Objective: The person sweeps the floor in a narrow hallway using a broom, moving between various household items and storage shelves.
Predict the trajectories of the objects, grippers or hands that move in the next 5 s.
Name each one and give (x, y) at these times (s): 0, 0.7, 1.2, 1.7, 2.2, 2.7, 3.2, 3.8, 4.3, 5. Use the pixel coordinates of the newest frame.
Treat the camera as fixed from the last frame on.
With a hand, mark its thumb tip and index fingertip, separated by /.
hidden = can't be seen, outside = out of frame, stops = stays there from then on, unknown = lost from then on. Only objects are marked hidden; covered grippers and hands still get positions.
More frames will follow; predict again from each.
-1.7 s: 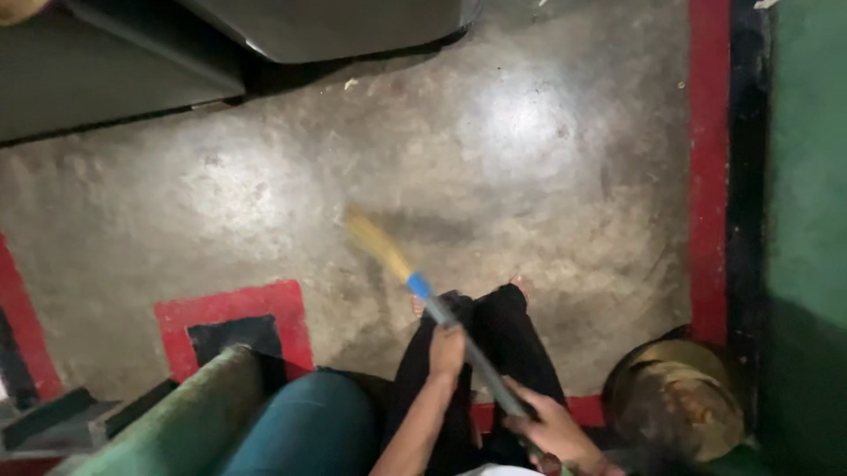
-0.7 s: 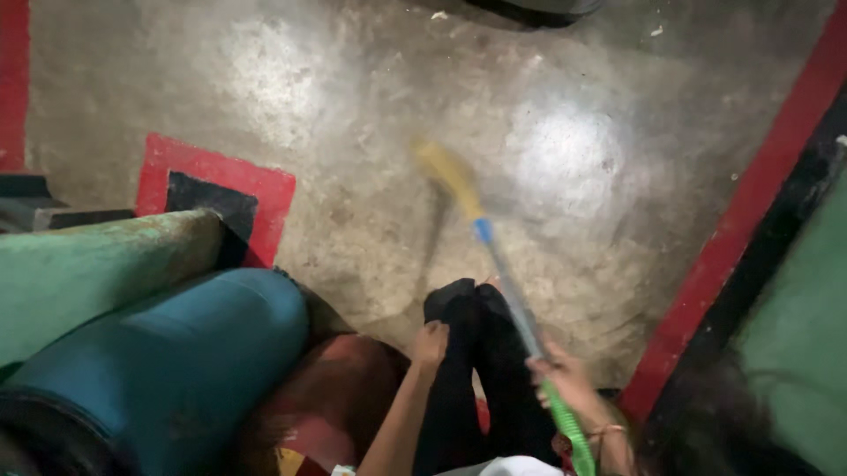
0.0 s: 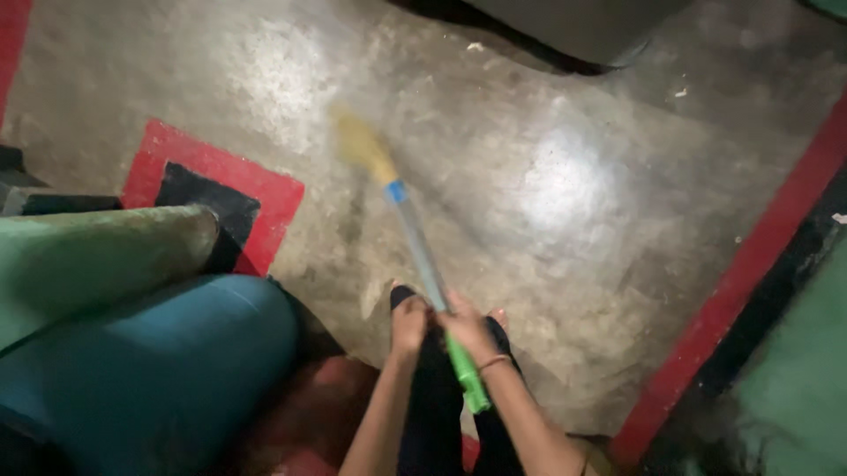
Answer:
grass broom with grey and green handle: (416, 241) (275, 175) (408, 145) (443, 107) (485, 167) (536, 178) (456, 217) (605, 273) (686, 303) (691, 353)
left hand: (423, 302)/(429, 311) (299, 221)/(307, 219) (375, 200)/(383, 192) (433, 177)/(432, 162) (433, 238)/(438, 249) (476, 236)/(481, 229) (446, 252)/(443, 266) (526, 286)/(516, 280) (553, 315)/(531, 283) (554, 326)/(543, 309)
right hand: (437, 316)/(435, 296) (302, 222)/(300, 204) (373, 218)/(392, 207) (436, 174)/(440, 162) (439, 248)/(449, 236) (516, 226)/(514, 218) (465, 301)/(468, 280) (567, 369)/(594, 342) (669, 377)/(665, 366) (664, 442)/(674, 417)

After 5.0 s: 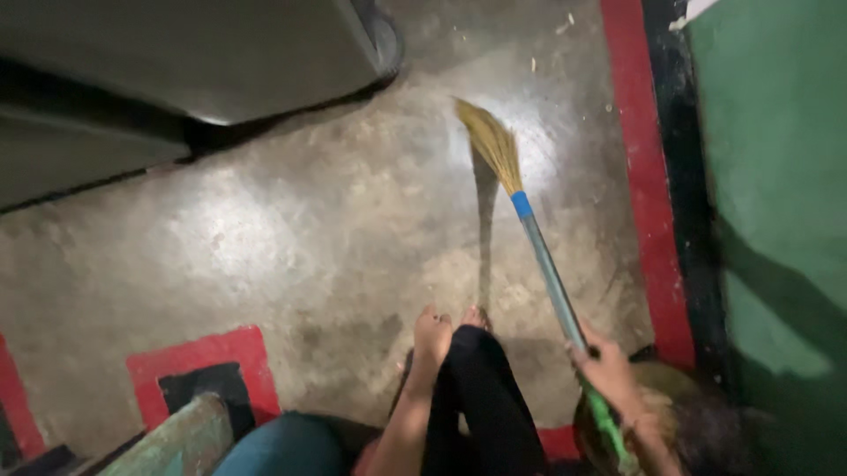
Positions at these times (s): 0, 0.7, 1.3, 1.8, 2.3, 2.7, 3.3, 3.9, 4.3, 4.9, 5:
grass broom with grey and green handle: (545, 262) (402, 275) (233, 374) (346, 263) (332, 278) (492, 162) (563, 151) (588, 183) (502, 191) (450, 259) (442, 217)
left hand: (444, 314)/(434, 304) (389, 359)/(384, 351) (280, 390)/(288, 381) (332, 356)/(343, 346) (374, 320)/(366, 314) (495, 269)/(495, 253) (489, 280)/(492, 273) (488, 251)/(488, 246) (414, 201)/(421, 201) (404, 218)/(411, 221) (394, 197)/(399, 203)
right hand: (567, 355)/(569, 324) (423, 356)/(430, 316) (280, 386)/(275, 375) (357, 323)/(365, 301) (354, 334)/(350, 308) (509, 232)/(512, 209) (574, 209)/(572, 196) (591, 262)/(596, 264) (480, 269)/(498, 256) (365, 282)/(397, 291) (359, 243)/(393, 248)

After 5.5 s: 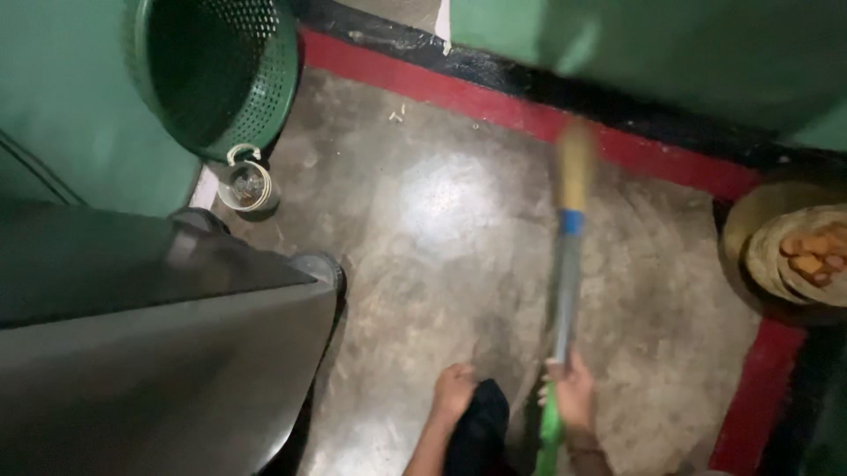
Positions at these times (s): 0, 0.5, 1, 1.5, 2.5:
grass broom with grey and green handle: (566, 280) (472, 234) (514, 203) (486, 111) (436, 114)
left hand: (471, 372)/(472, 370) (483, 298)/(489, 297) (511, 281)/(521, 286) (468, 222)/(469, 225) (396, 184)/(371, 171)
right hand: (549, 357)/(559, 341) (480, 293)/(486, 276) (510, 272)/(520, 246) (521, 175)/(517, 140) (461, 169)/(453, 145)

